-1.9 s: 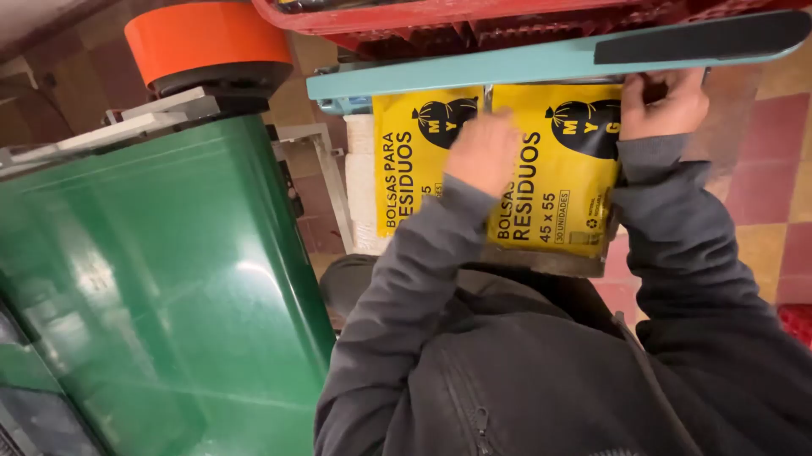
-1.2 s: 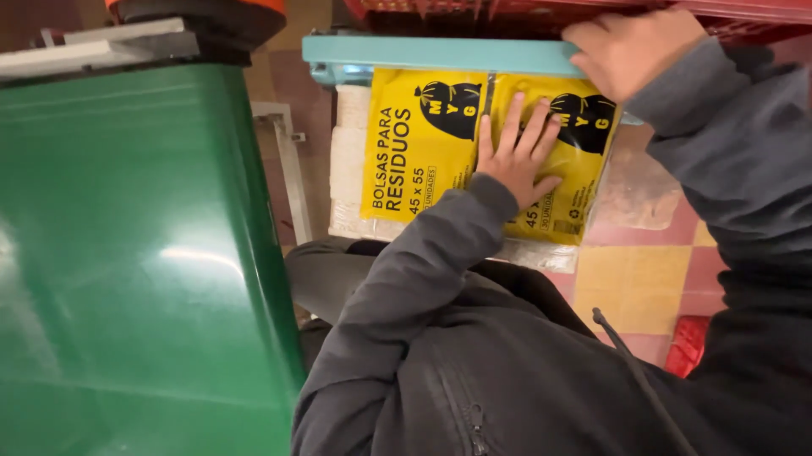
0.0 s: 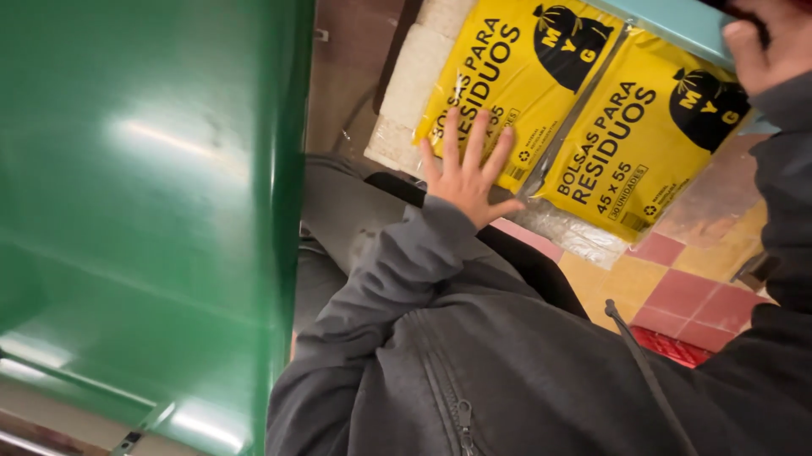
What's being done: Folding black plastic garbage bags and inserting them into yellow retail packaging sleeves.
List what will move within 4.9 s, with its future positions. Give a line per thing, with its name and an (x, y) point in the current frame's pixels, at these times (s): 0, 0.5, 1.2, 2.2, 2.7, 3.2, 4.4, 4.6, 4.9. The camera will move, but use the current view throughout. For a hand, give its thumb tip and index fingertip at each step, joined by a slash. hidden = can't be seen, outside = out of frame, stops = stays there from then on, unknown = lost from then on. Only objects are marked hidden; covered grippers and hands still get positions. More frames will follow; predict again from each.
yellow garbage bag pack: (520, 82) (525, 58) (520, 93) (504, 85) (443, 100) outside hidden hidden hidden
yellow garbage bag pack: (641, 133) (641, 133) (641, 133) (664, 57) (520, 100) outside hidden hidden hidden
teal heat sealer arm: (691, 25) (727, 1) (647, 9) outside stops
stack of black garbage bags: hidden (204, 177) (204, 177) (204, 177) (204, 177) (204, 177) (249, 182) (257, 167) (262, 166)
left hand: (524, 209)/(508, 127) (507, 205)/(501, 137) (503, 94)/(447, 52) (481, 89)/(463, 73) (477, 101)/(472, 81) (322, 209)/(232, 160) (215, 254)/(226, 255) stops
right hand: (743, 31)/(732, 11) outside (713, 6)/outside (689, 51)/(748, 18) (537, 86)/(548, 51) outside (236, 124)/(224, 94) (229, 94)/(219, 30) (213, 80)/(213, 45)

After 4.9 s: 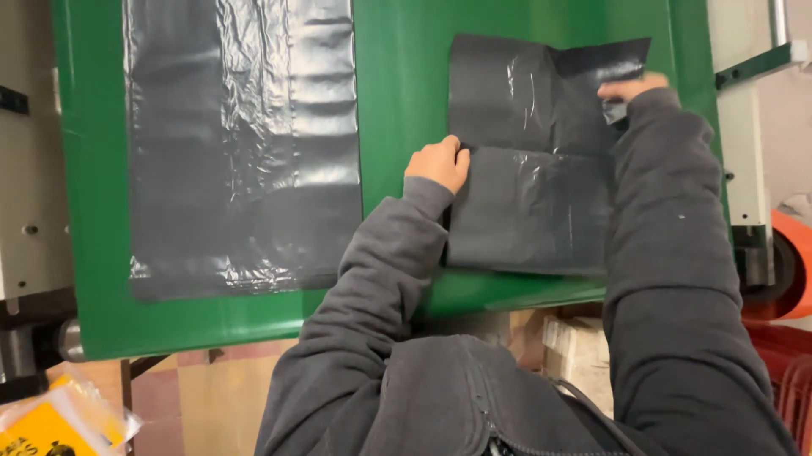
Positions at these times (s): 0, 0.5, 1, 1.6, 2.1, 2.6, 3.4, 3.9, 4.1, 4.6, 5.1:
stack of black garbage bags: (533, 155) (526, 202) (526, 201) (545, 230) (572, 222) (545, 250) stops
stack of black garbage bags: (244, 139) (244, 139) (244, 139) (244, 139) (244, 139) (250, 190) (319, 179) (355, 131) (362, 137) (341, 192) (315, 202)
left hand: (466, 147)/(455, 150) (425, 155)/(425, 156) (507, 214)/(509, 166) (511, 295)/(522, 290) (510, 189)/(497, 185) (325, 306)/(295, 248) (225, 263)/(222, 249) (234, 142)/(229, 142) (237, 146)/(231, 144) (249, 158)/(233, 155) (236, 268)/(198, 225)
right hand: (601, 89)/(625, 81) (618, 245)/(607, 230) (500, 177)/(516, 146) (523, 292)/(506, 269) (602, 249)/(619, 244) (423, 270)/(425, 230) (428, 240)/(422, 226) (396, 54)/(409, 11) (403, 61)/(420, 26) (407, 169)/(392, 158) (402, 250)/(382, 230)

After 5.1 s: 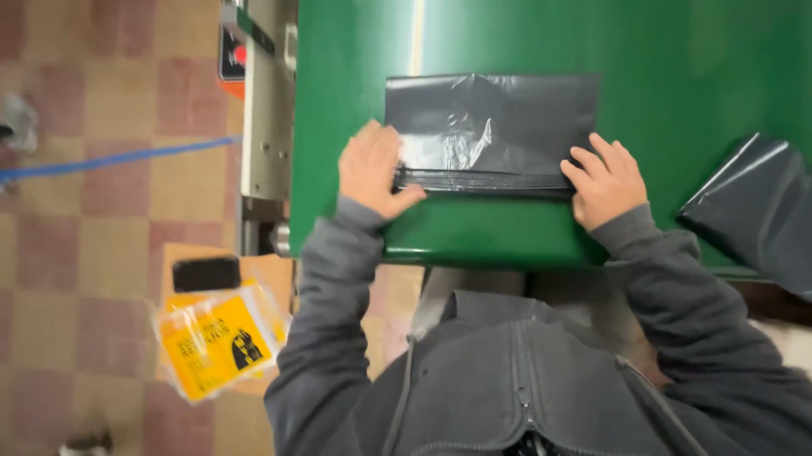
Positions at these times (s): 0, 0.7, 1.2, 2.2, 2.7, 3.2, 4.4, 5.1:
stack of black garbage bags: (492, 133) (550, 178) (536, 213) (523, 242) (528, 233) (532, 226) (480, 350) (425, 359)
yellow packaging sleeve: (216, 345) (216, 345) (216, 345) (216, 345) (216, 338) (218, 336) (414, 200) (403, 206)
left hand: (420, 187)/(397, 138) (476, 132)/(492, 158) (511, 166)/(492, 136) (482, 237)/(473, 216) (240, 353)/(231, 358) (199, 359)/(205, 357) (439, 266)/(434, 257) (450, 268)/(452, 262)
right hand: (584, 190)/(566, 165) (563, 221)/(557, 212) (575, 201)/(599, 178) (551, 205)/(551, 181) unknown

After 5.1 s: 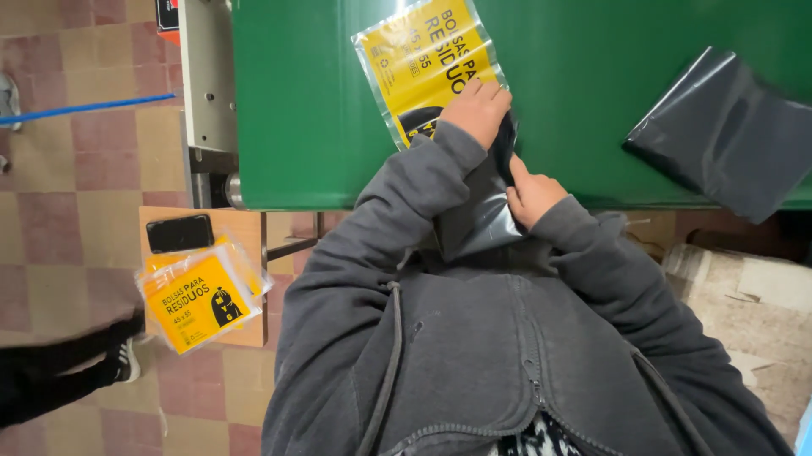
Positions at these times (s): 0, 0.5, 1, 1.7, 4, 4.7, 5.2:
stack of black garbage bags: (723, 133) (723, 133) (723, 133) (723, 133) hidden (634, 116) (683, 185)
stack of black garbage bags: (482, 203) (486, 190) (504, 141) (591, 43) hidden hidden hidden
yellow packaging sleeve: (429, 73) (432, 72) (426, 136) (545, 155) (617, 50) (446, 36) (446, 36)
yellow packaging sleeve: (199, 300) (199, 300) (199, 300) (199, 300) (204, 207) outside outside
left hand: (502, 109)/(505, 100) (465, 143)/(474, 119) (439, 92)/(452, 15) (460, 106)/(487, 95) (234, 211)/(218, 201) (606, 67)/(609, 65) (611, 87)/(606, 71)
right hand: (509, 189)/(512, 152) (507, 175)/(514, 132) (515, 118)/(489, 92) (640, 130)/(749, 78) (643, 130)/(651, 120) (677, 126)/(746, 92) (721, 206)/(715, 197)

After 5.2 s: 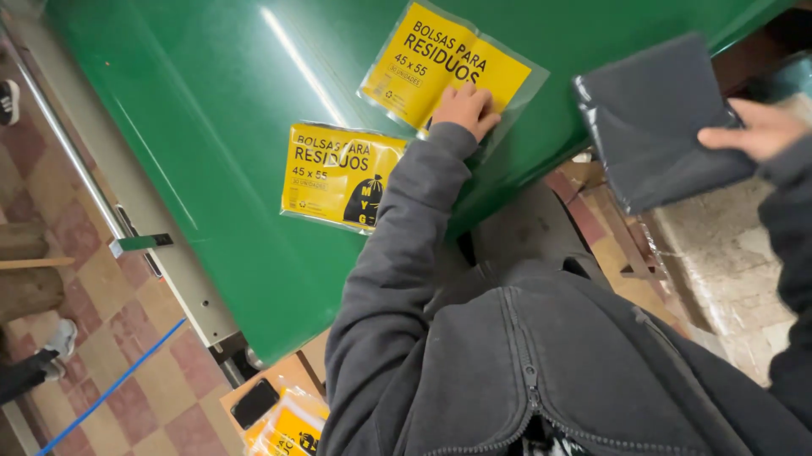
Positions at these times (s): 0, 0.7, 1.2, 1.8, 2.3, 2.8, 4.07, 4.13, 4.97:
stack of black garbage bags: (662, 123) (510, 177) (499, 149) (418, 124) (577, 224) (617, 445) hidden hidden hidden
yellow packaging sleeve: (447, 73) (434, 69) (419, 64) (414, 143) (534, 343) hidden (751, 303) (754, 315) (793, 298)
left hand: (498, 123)/(486, 115) (503, 110)/(502, 83) (437, 133)/(432, 120) (408, 111)/(402, 79) (473, 232)/(505, 212) (540, 413)/(599, 365) (721, 182)/(707, 170) (717, 182)/(705, 170) (580, 238)/(567, 227)
right hand: (693, 144)/(689, 132) (521, 180)/(525, 124) (512, 135)/(516, 91) (443, 92)/(416, 74) (594, 271)/(647, 233) (632, 441)/(654, 437) (789, 316)/(799, 323) (797, 326)/(801, 333) unknown

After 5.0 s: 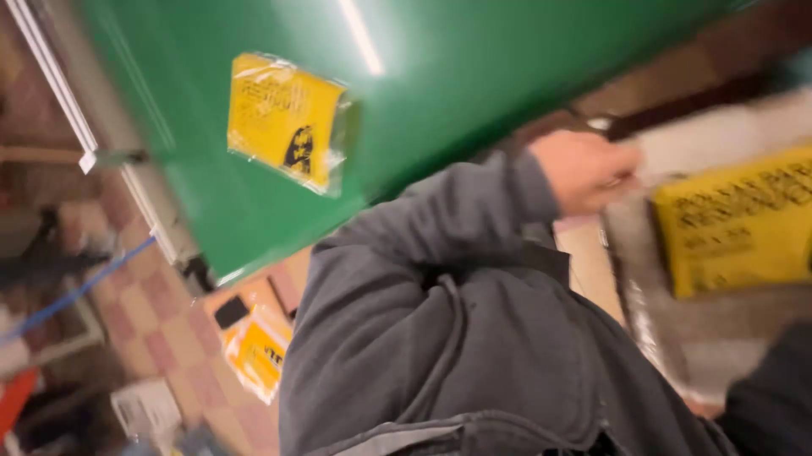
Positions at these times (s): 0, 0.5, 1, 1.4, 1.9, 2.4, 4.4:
yellow packaging sleeve: (287, 122) (370, 98) (492, 189) outside outside outside outside
left hand: (629, 162)/(617, 152) (400, 70)/(397, 56) (496, 182)/(497, 181) (810, 285)/(809, 283) (797, 266)/(790, 264) outside outside

